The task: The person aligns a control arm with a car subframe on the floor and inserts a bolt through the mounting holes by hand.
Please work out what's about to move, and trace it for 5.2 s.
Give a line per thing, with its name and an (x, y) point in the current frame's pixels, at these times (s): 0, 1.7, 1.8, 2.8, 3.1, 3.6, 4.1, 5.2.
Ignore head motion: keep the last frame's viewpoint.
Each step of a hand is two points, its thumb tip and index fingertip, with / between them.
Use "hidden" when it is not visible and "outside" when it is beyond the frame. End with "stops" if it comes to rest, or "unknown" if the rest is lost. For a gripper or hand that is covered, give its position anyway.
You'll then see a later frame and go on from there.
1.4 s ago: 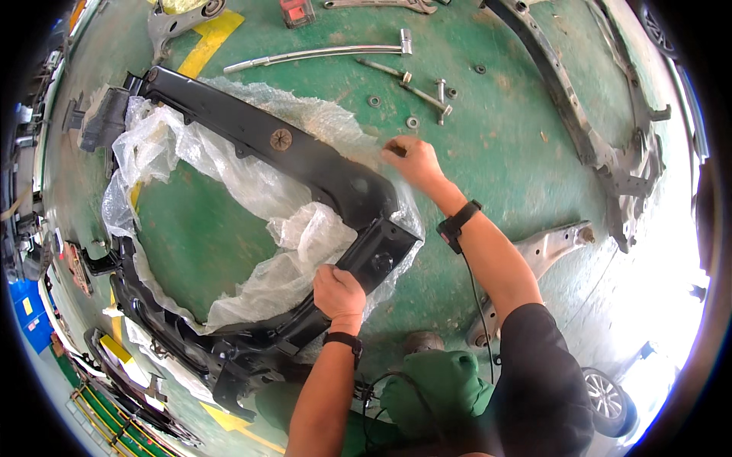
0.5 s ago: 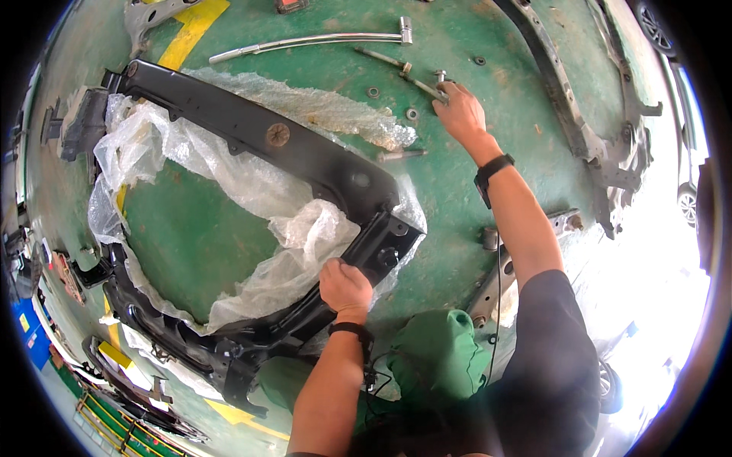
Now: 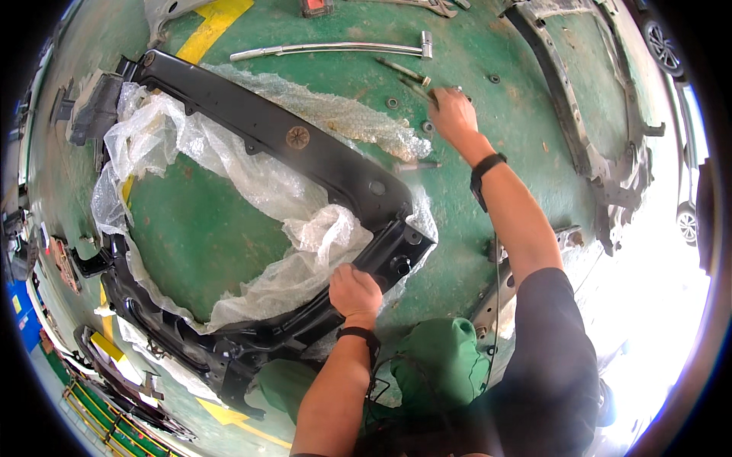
long steel bolts: (426, 95) (440, 95) (432, 97) (421, 103) (442, 135) (425, 241) (366, 317) (292, 423)
short steel bolt: hidden hidden hidden hidden (451, 126) (426, 255) hidden hidden
left hand: (358, 270)/(355, 269) (358, 271)/(354, 271) (358, 271)/(354, 271) (359, 271)/(355, 270) (360, 268)/(357, 268) (358, 252)/(355, 257) (372, 331)/(368, 317) (285, 415)/(302, 397)
right hand: (435, 102)/(435, 95) (444, 109)/(452, 104) (431, 107)/(437, 100) (423, 114)/(433, 111) (445, 136)/(433, 141) (422, 250)/(410, 240) (376, 319)/(367, 312) (285, 425)/(286, 412)

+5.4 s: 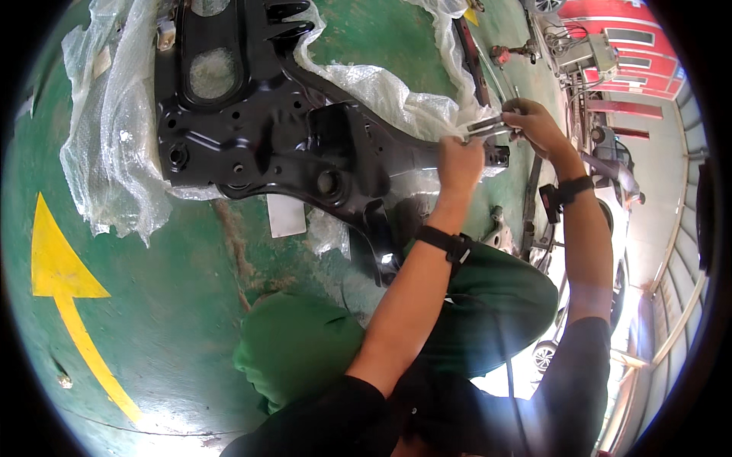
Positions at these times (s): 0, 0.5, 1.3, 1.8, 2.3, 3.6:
long steel bolts: (492, 126) (429, 117) (403, 136) (397, 142) (401, 142) (396, 150)
short steel bolt: (469, 138) (412, 166) hidden hidden hidden hidden
black control arm: (377, 246) (377, 246) (353, 238) (351, 240) (353, 248) (342, 248)
left hand: (472, 141)/(466, 147) (418, 168)/(414, 175) (318, 215)/(317, 230) (298, 214)/(303, 221) (293, 214)/(305, 223) (303, 219)/(305, 214)
right hand: (504, 115)/(501, 113) (438, 109)/(434, 107) (410, 133)/(407, 133) (389, 139)/(385, 140) (392, 140)/(391, 138) (389, 146)/(385, 145)

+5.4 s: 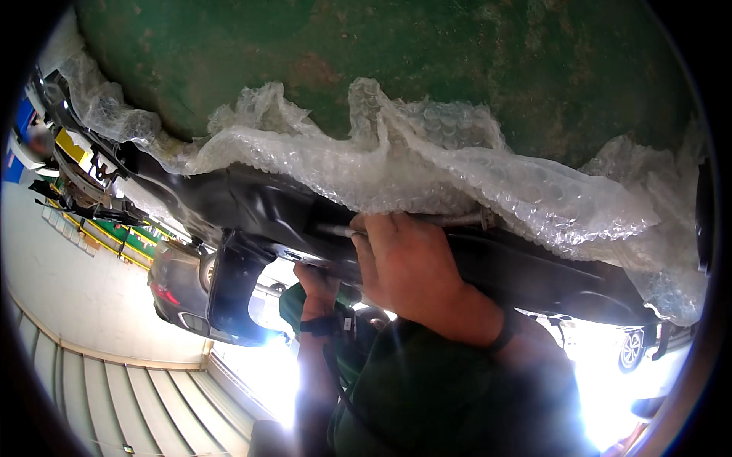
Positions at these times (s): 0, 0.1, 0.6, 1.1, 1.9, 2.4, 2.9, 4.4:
long steel bolts: (403, 225) (402, 225) (406, 223) (402, 224) (402, 221) (389, 205) (370, 184) hidden
black control arm: (341, 272) (341, 271) (343, 270) (343, 273) (374, 258) (387, 238) (383, 260) (387, 238)
left hand: (306, 245)/(318, 234) (306, 245)/(318, 235) (306, 248)/(319, 233) (311, 245)/(323, 233) (318, 235)/(330, 223) (329, 214)/(343, 212) (336, 222)/(322, 212) (316, 214)/(334, 202)
right hand: (365, 242)/(368, 229) (366, 242)/(369, 229) (368, 240)/(372, 228) (364, 243)/(367, 228) (364, 232)/(369, 212) (392, 213)/(377, 192) (373, 193)/(350, 166) (358, 162)/(352, 138)

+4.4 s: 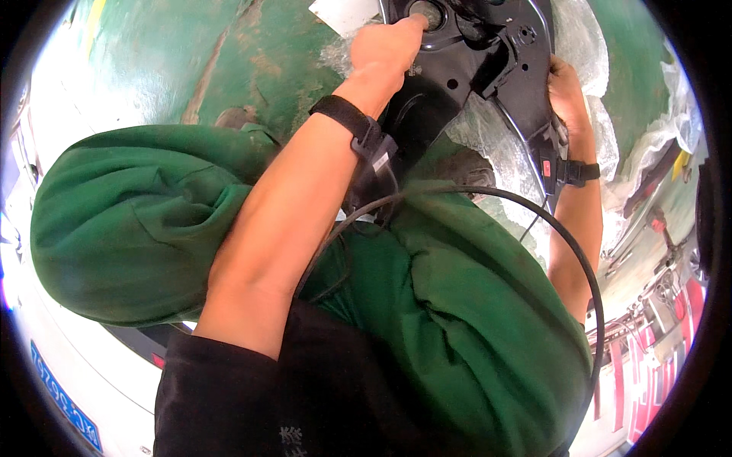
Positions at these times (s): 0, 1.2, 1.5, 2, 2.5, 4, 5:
left hand: (420, 24)/(399, 38) (426, 26)/(406, 45) (424, 26)/(403, 47) (423, 26)/(403, 45) (427, 24)/(407, 45) (429, 21)/(402, 44) (508, 78)/(505, 43)
right hand: (531, 64)/(526, 53) (537, 67)/(531, 62) (537, 66)/(531, 58) (540, 69)/(532, 62) (540, 69)/(533, 62) (553, 81)/(546, 71) (567, 132)/(561, 124)

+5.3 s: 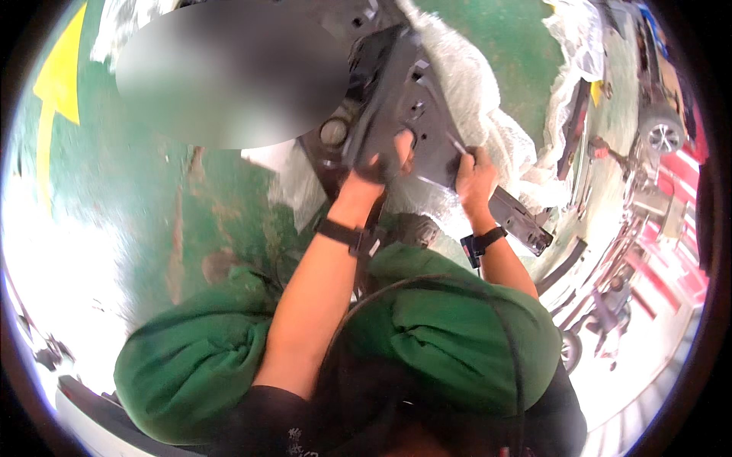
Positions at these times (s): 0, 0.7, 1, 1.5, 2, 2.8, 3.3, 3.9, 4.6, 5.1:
long steel bolts: (464, 152) (443, 145) (444, 149) (446, 147) (449, 147) (464, 125) (467, 154) (463, 154) (501, 151) (474, 154)
left hand: (405, 135)/(401, 121) (384, 137)/(369, 109) (384, 134)/(371, 110) (388, 136)/(382, 126) (391, 134)/(382, 117) (389, 138)/(371, 111) (380, 141)/(366, 114) (378, 141)/(372, 137) (383, 139)/(376, 134) (371, 147)/(375, 135)
right hand: (469, 155)/(467, 151) (451, 155)/(453, 157) (450, 156)/(451, 157) (454, 155)/(455, 155) (457, 155)/(456, 152) (475, 135)/(476, 129) (475, 161)/(479, 152) (459, 157)/(470, 133) (501, 163)/(496, 166) (473, 157)/(474, 159)

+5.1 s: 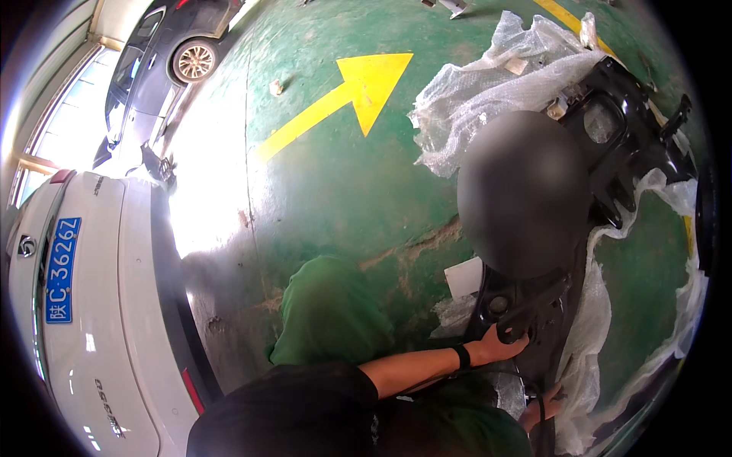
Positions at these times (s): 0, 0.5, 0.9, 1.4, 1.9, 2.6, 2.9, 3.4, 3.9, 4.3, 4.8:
long steel bolts: (562, 379) (545, 371) (555, 435) hidden hidden hidden hidden hidden hidden hidden hidden
left hand: (511, 327)/(520, 321) (518, 335)/(508, 334) (455, 370)/(447, 360) unknown
right hand: (560, 382)/(560, 386) (545, 371)/(546, 377) (556, 440)/(534, 443) unknown

